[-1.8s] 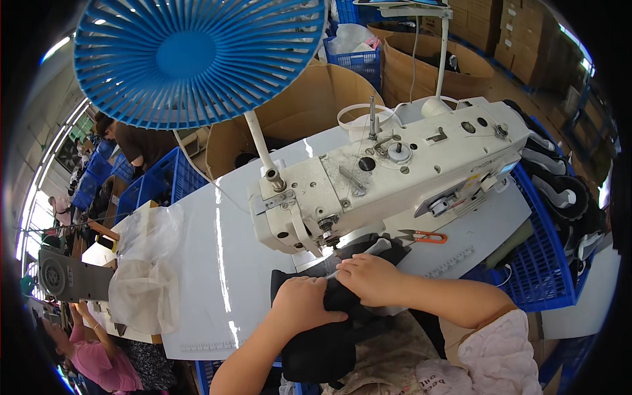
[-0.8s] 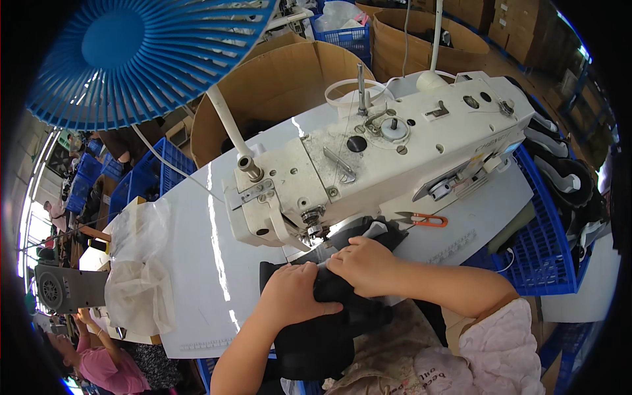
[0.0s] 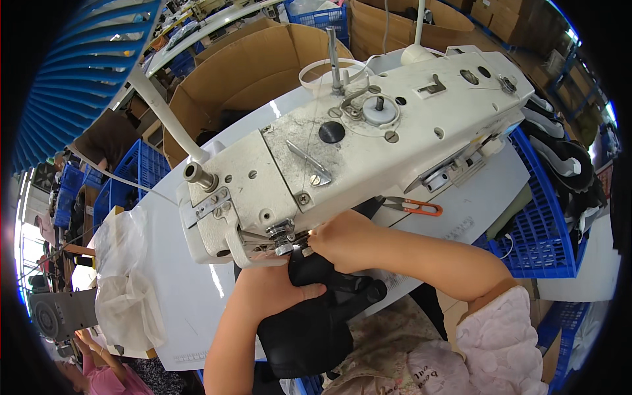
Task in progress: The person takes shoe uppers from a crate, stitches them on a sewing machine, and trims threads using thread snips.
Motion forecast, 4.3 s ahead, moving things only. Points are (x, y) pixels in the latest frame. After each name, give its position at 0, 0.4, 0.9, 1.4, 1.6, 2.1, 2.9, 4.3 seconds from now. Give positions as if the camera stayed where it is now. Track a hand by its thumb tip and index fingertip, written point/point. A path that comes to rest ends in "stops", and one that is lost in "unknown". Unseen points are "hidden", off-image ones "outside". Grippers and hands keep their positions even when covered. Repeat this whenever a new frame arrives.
black shoe upper with grey lining: (316, 291) (315, 292) (316, 293) (316, 293) (315, 292) (316, 293) (312, 290) (305, 286)
left hand: (329, 293)/(289, 254) (327, 292)/(285, 260) (323, 292)/(282, 259) (323, 289)/(285, 262) (322, 291)/(287, 261) (322, 289)/(288, 263) (316, 306)/(279, 266) (308, 284)/(282, 254)
right hand: (336, 254)/(321, 246) (331, 253)/(315, 244) (329, 254)/(309, 244) (331, 253)/(311, 244) (330, 253)/(311, 244) (328, 253)/(313, 249) (331, 255)/(321, 250) (316, 230)/(299, 217)

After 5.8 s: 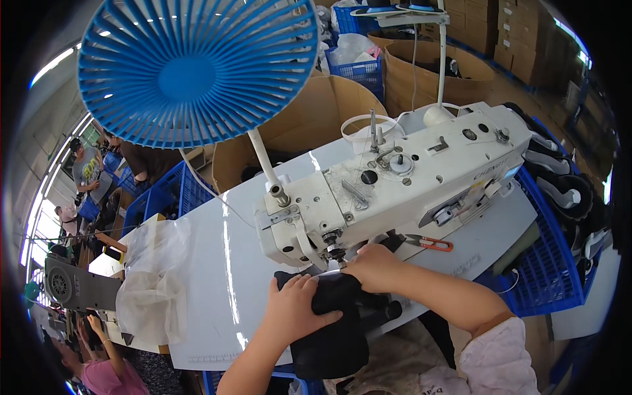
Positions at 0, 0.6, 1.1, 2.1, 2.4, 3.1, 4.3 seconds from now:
black shoe upper with grey lining: (336, 306) (330, 331) (358, 374) outside outside outside hidden
orange thread snips: (430, 243) (430, 243) (424, 249) (385, 368) (378, 375) (394, 302) (415, 254)
left hand: (339, 317)/(314, 282) (294, 326)/(274, 305) (298, 394)/(283, 363) outside/(306, 394) outside/(305, 394) outside (256, 218)/(259, 218)
right hand: (360, 281)/(352, 275) (357, 320)/(343, 304) (428, 254)/(426, 242) (396, 375)/(384, 361) (396, 366)/(378, 371) (393, 312)/(387, 297) (411, 258)/(413, 244)

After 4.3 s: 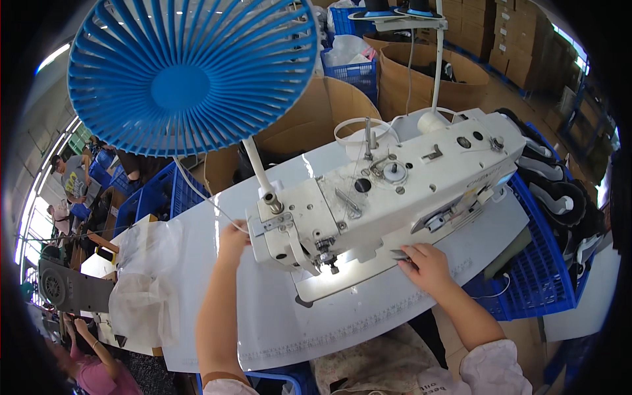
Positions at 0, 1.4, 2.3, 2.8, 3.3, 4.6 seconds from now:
black shoe upper with grey lining: hidden (588, 208) hidden (552, 297) (456, 363) (314, 391)
left hand: (247, 222)/(250, 222) (326, 316)/(323, 311) (343, 315)/(341, 313) (343, 317)/(342, 315) (349, 317)/(350, 316) outside/(271, 382)
right hand: (403, 263)/(404, 250) (582, 214)/(599, 223) unknown

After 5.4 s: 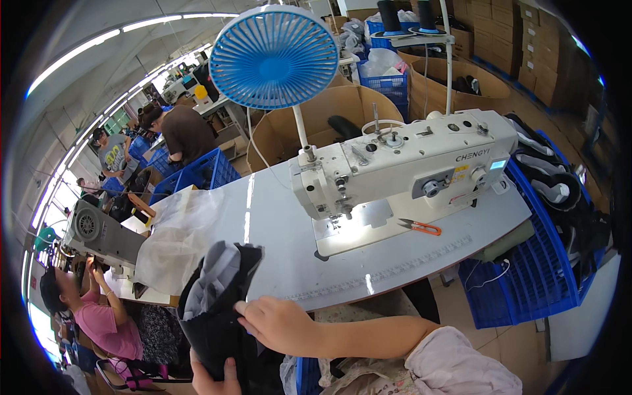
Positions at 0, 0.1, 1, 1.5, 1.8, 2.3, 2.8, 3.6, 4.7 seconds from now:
black shoe upper with grey lining: (222, 316) (226, 307) (295, 294) (338, 293) (363, 282) (369, 276) (361, 277) (355, 284) (351, 289)
left hand: (232, 357)/(199, 343) (242, 349)/(207, 339) (355, 344)/(336, 322) (318, 292)/(312, 282) (325, 284)/(332, 263) (337, 276)/(350, 251) (325, 272)/(339, 253) (317, 278)/(331, 263) (319, 280)/(330, 267)
right hand: (241, 325)/(237, 305) (240, 322)/(240, 293) (321, 306)/(309, 255) (368, 305)/(357, 259) (385, 280)/(382, 259) (389, 269)/(386, 253) (376, 258)/(380, 245) (353, 297)/(347, 257) (350, 293)/(355, 268)

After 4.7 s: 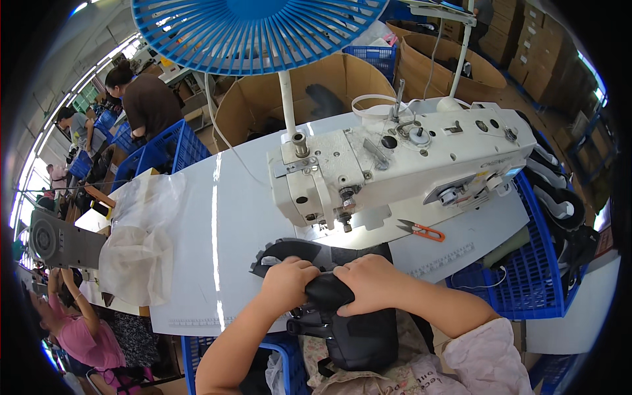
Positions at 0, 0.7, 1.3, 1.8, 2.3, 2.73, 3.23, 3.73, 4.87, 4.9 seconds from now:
black shoe upper with grey lining: (344, 304) (346, 300) (340, 300) (342, 299) (342, 297) (349, 285) (348, 277) (349, 274) (353, 279) (352, 280)
left hand: (305, 292)/(317, 277) (324, 253)/(312, 245) (323, 255)/(313, 249) (321, 257)/(312, 250) (320, 255)/(311, 249) (316, 237)/(314, 223) (312, 226)/(318, 215) (319, 220)/(322, 200) (313, 224)/(313, 202) (313, 224)/(312, 203)
right hand: (344, 311)/(348, 281) (345, 310)/(352, 280) (348, 313)/(351, 274) (347, 312)/(351, 273) (344, 308)/(354, 274) (345, 288)/(346, 251) (343, 276)/(349, 242) stops

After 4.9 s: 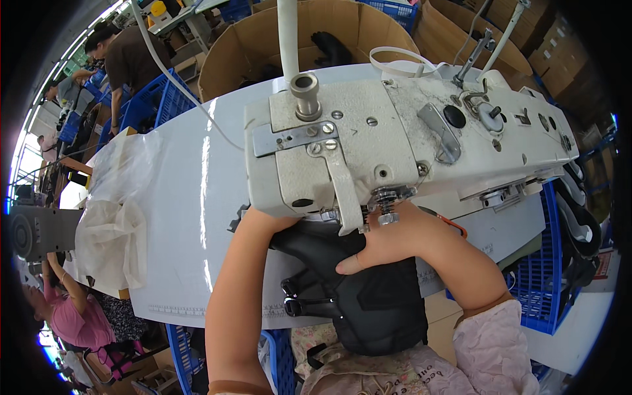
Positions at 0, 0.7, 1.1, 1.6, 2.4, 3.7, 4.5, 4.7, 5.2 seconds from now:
left hand: (312, 197)/(313, 170) (312, 199)/(311, 174) (309, 198)/(310, 173) (311, 197)/(314, 173) (315, 197)/(318, 171) (297, 259)/(333, 232) (295, 256)/(326, 233) (294, 257)/(326, 234) (290, 252)/(325, 231)
right hand: (347, 274)/(350, 221) (344, 268)/(372, 235) (342, 267)/(366, 232) (343, 268)/(366, 231) (345, 267)/(365, 230) (347, 222)/(351, 217) (320, 205)/(308, 164) (316, 201)/(304, 168) (318, 222)/(307, 192)

